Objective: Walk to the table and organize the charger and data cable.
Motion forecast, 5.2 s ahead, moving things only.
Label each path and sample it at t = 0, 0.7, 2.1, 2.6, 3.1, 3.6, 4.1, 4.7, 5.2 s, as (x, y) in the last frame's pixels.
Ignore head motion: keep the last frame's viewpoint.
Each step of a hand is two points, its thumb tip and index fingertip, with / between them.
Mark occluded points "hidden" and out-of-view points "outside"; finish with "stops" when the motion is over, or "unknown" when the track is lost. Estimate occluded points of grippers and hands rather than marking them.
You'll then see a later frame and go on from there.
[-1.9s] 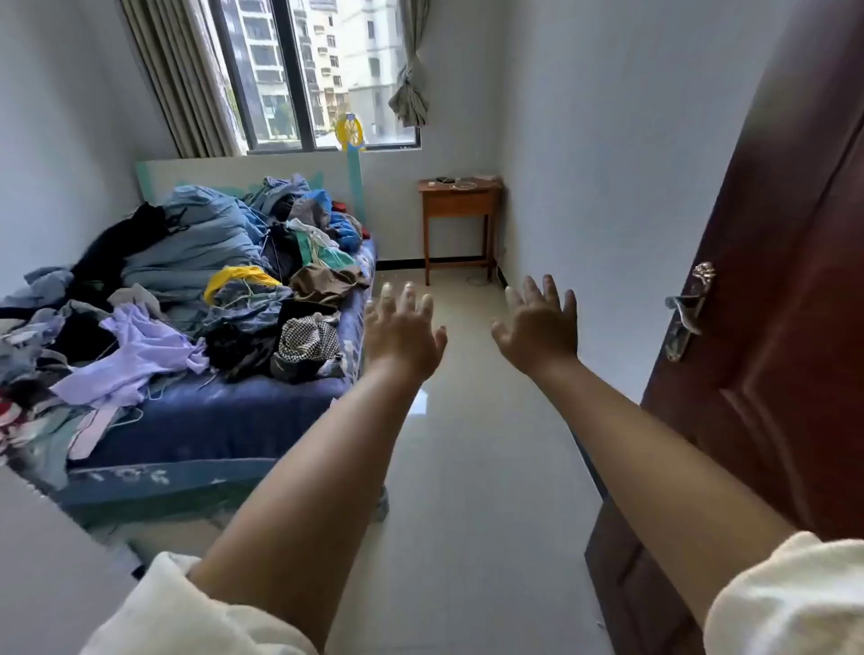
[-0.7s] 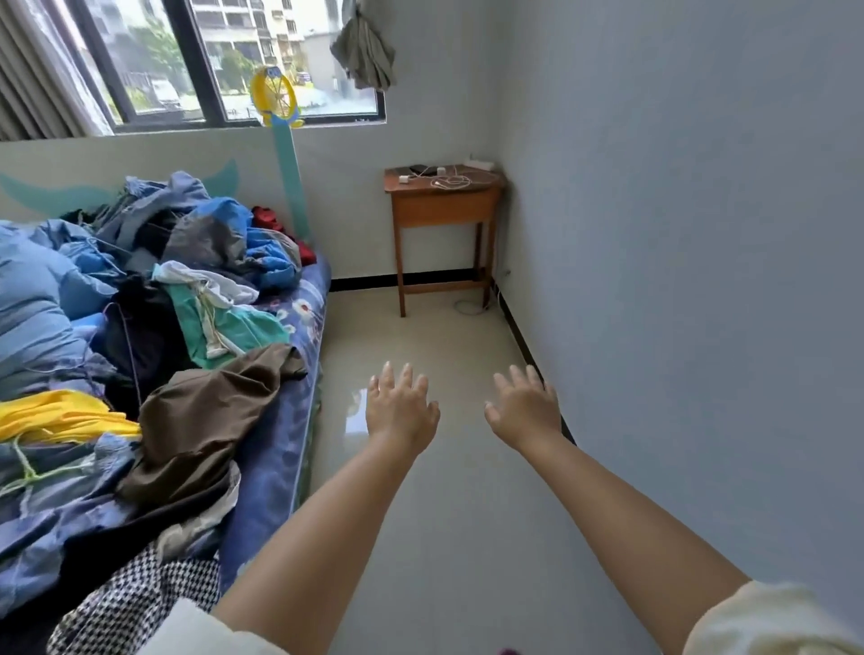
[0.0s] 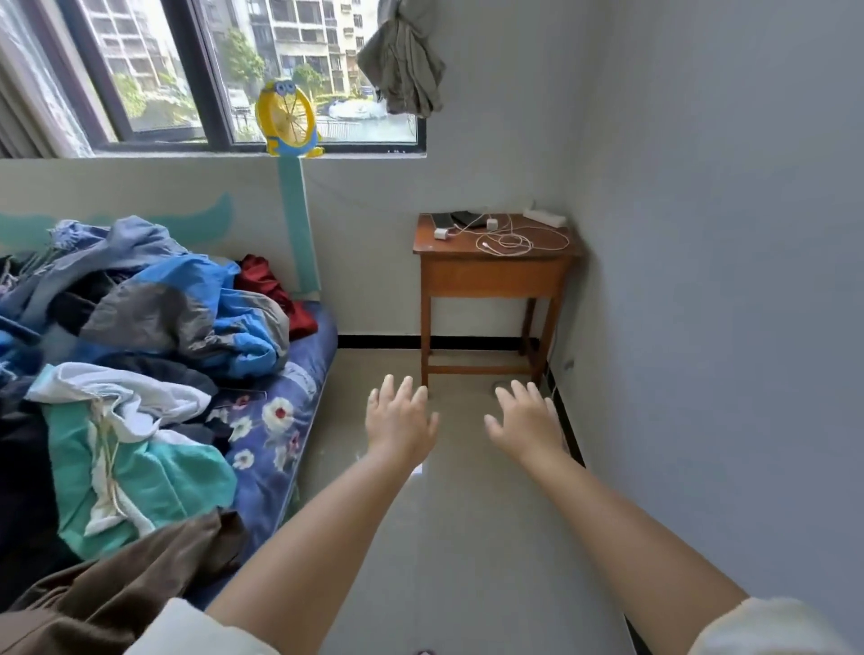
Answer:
white charger plug: (491, 224) (491, 224) (491, 224) (491, 224) (491, 224) (491, 224) (496, 232) (502, 207) (525, 227)
white charging cable: (510, 243) (510, 243) (510, 243) (512, 239) (513, 241) (512, 229) (511, 234) (512, 223) (516, 240)
left hand: (434, 407)/(422, 379) (451, 243)/(445, 235) (462, 222)/(460, 220) (467, 223)/(462, 220) (478, 222)/(472, 218) (473, 226)/(467, 219) (470, 225)/(463, 220) (475, 222)/(468, 216) (498, 223)/(493, 218)
right hand: (488, 413)/(497, 385) (492, 250)/(499, 242) (493, 209)/(493, 205) (502, 231)/(496, 233) (516, 232)/(508, 232) (498, 218)/(508, 223) (491, 213)/(492, 219) (516, 205)/(512, 205) (521, 222)/(528, 217)

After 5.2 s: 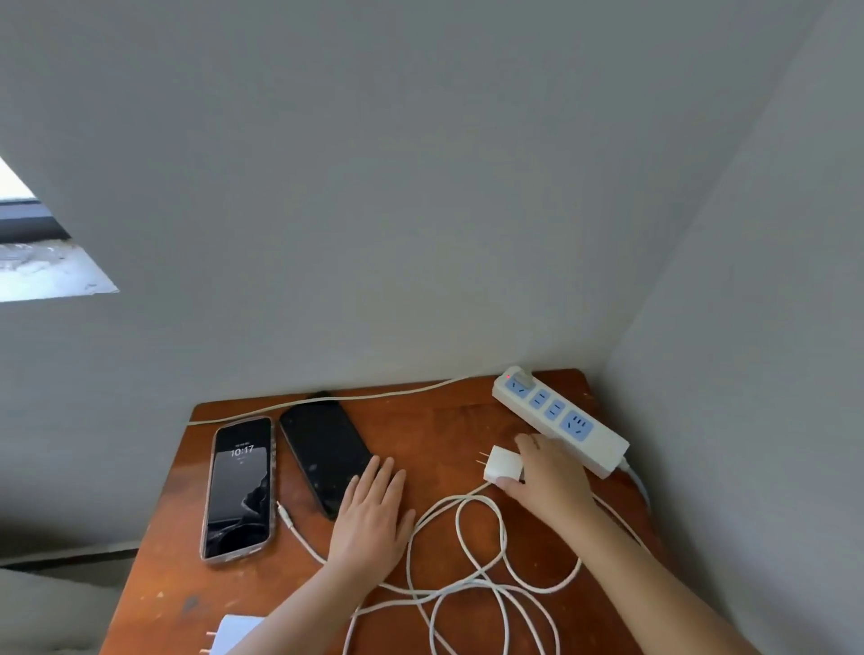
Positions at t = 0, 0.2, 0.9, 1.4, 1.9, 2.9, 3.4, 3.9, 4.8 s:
white charger plug: (504, 466) (508, 454) (559, 397) (542, 392) (544, 400) (536, 375) (537, 383) (538, 385) (542, 380)
left hand: (417, 497)/(402, 453) (418, 484)/(405, 440) (448, 459)/(436, 422) (446, 458)/(435, 422) (447, 458)/(436, 423) (448, 453)/(436, 417) stops
right hand: (492, 471)/(512, 433) (494, 468)/(506, 424) (554, 412)/(555, 397) (537, 396)/(546, 384) (543, 411)/(549, 380) (537, 415)/(536, 386) (539, 387)/(536, 365) (547, 406)/(543, 376) (541, 451)/(539, 401)

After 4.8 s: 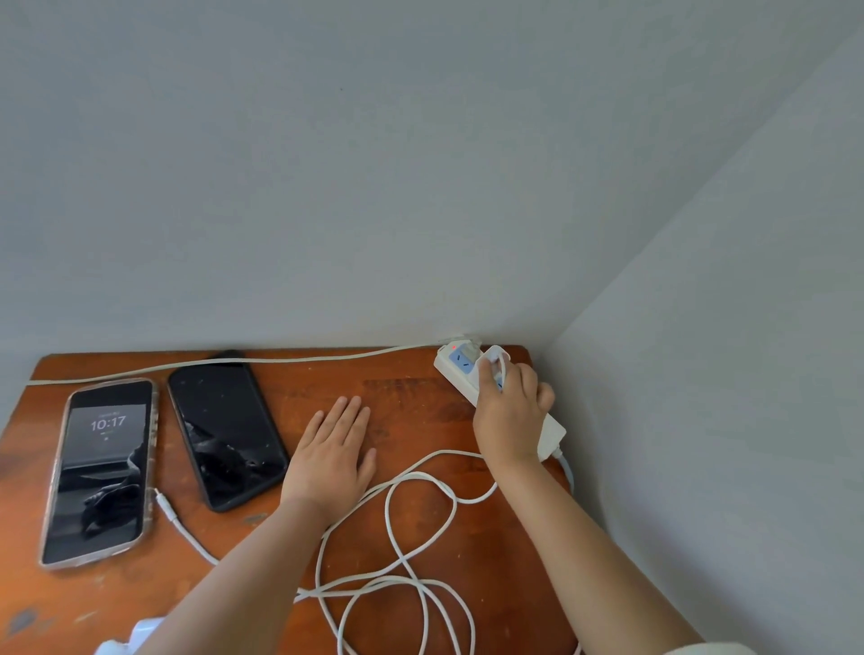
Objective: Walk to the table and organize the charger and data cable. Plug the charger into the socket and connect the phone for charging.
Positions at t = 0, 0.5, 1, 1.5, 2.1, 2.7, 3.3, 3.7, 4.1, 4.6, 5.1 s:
smartphone in clear case: (100, 471) (100, 471) (100, 471) (100, 471) (100, 471) (100, 471) (100, 471) (106, 460) (101, 476) (56, 539) (61, 560)
white charging cable: (406, 570) (408, 572) (411, 569) (402, 578) (391, 586) (366, 609) (337, 625) (295, 643) (302, 622) (265, 642) (272, 640)
left hand: (379, 436)/(367, 391) (377, 436)/(366, 391) (377, 437)/(365, 393) (233, 487)/(228, 430) (29, 597)/(11, 538) (41, 632)/(38, 555) outside/(71, 566) (63, 543)/(150, 503) (69, 547)/(175, 496) (44, 628)/(142, 513) (56, 646)/(150, 535)
right hand: (480, 437)/(485, 385) (483, 429)/(487, 378) (487, 411)/(489, 367) (443, 465)/(455, 416) (257, 580)/(260, 574) outside outside (89, 654)/(110, 626) (105, 637)/(104, 633) outside outside

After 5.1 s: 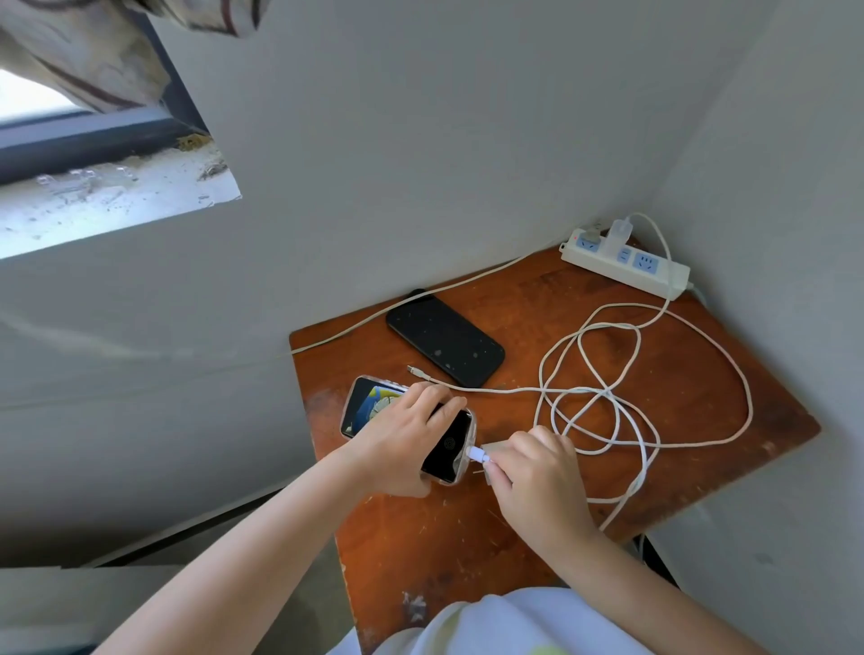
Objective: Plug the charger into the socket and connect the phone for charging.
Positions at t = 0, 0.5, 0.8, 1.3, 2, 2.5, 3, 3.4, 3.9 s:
smartphone in clear case: (408, 429) (408, 435) (410, 435) (410, 428) (413, 430) (416, 433) (415, 434) (398, 420) (366, 397)
left hand: (438, 473)/(466, 389) (446, 483)/(467, 399) (435, 502)/(456, 427) (440, 485)/(455, 417) (441, 485)/(459, 422) (446, 499)/(468, 426) (434, 498)/(464, 431) (413, 469)/(453, 411) (377, 439)/(429, 387)
right hand: (485, 474)/(489, 461) (492, 439)/(496, 463) (496, 463)/(497, 476) (497, 462)/(499, 472) (496, 464)/(500, 482) (501, 472)/(500, 481) (494, 489)/(499, 493) (506, 472)/(504, 475) (521, 486)/(525, 459)

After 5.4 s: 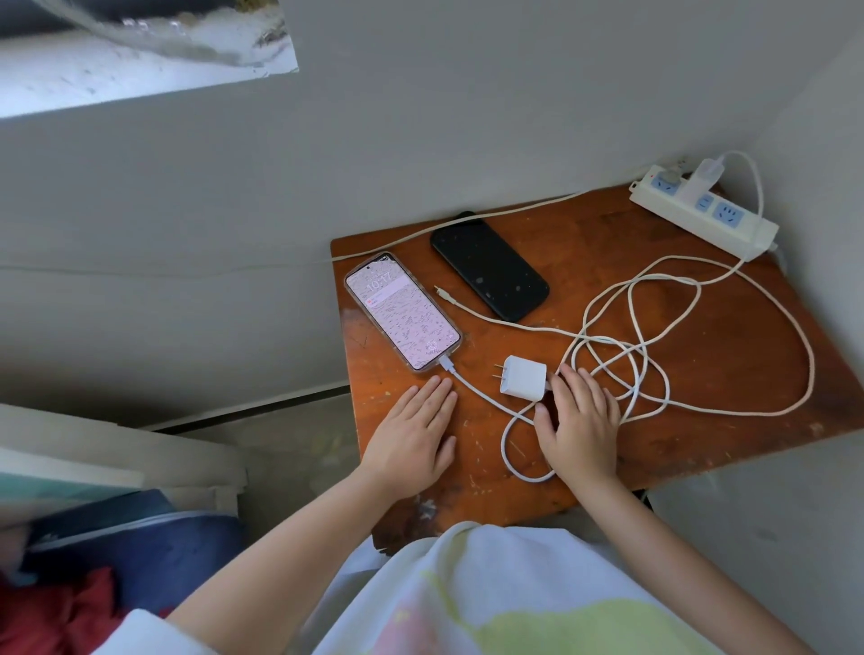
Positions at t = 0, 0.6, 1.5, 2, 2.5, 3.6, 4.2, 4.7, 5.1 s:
white charger plug: (522, 378) (522, 378) (523, 369) (804, 253) outside (826, 188) (801, 192) (807, 173) (791, 177)
left hand: (461, 430)/(458, 380) (461, 431)/(458, 381) (458, 433)/(454, 384) (585, 394)/(601, 353) (638, 303)/(622, 265) (633, 311)/(620, 271) stops
right hand: (540, 412)/(551, 391) (541, 417)/(552, 390) (514, 387)/(528, 345) (756, 295)/(804, 249) (818, 229)/(840, 214) (813, 192)/(794, 188) (779, 184)/(761, 182) (801, 181)/(795, 180) (787, 162)/(770, 176)

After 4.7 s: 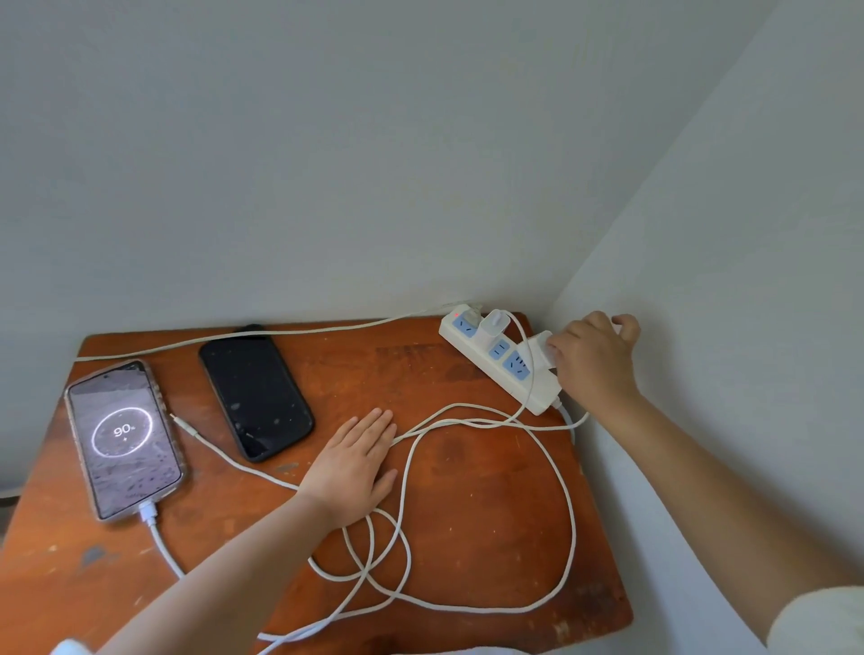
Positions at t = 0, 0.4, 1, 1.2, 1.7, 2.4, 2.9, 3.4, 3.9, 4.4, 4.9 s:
white charger plug: (539, 351) (535, 349) (531, 349) (528, 348) (521, 345) (516, 344) (515, 345) (521, 344) (521, 348) (528, 343) (526, 342)
right hand: (563, 348)/(562, 345) (556, 326)/(548, 335) (545, 325)/(538, 334) (527, 350)/(531, 343) (523, 383)/(529, 331) (512, 381)/(527, 330) (511, 381)/(524, 332) (510, 390)/(527, 334) (515, 386)/(532, 336) (513, 379)/(531, 332) (508, 383)/(530, 334)

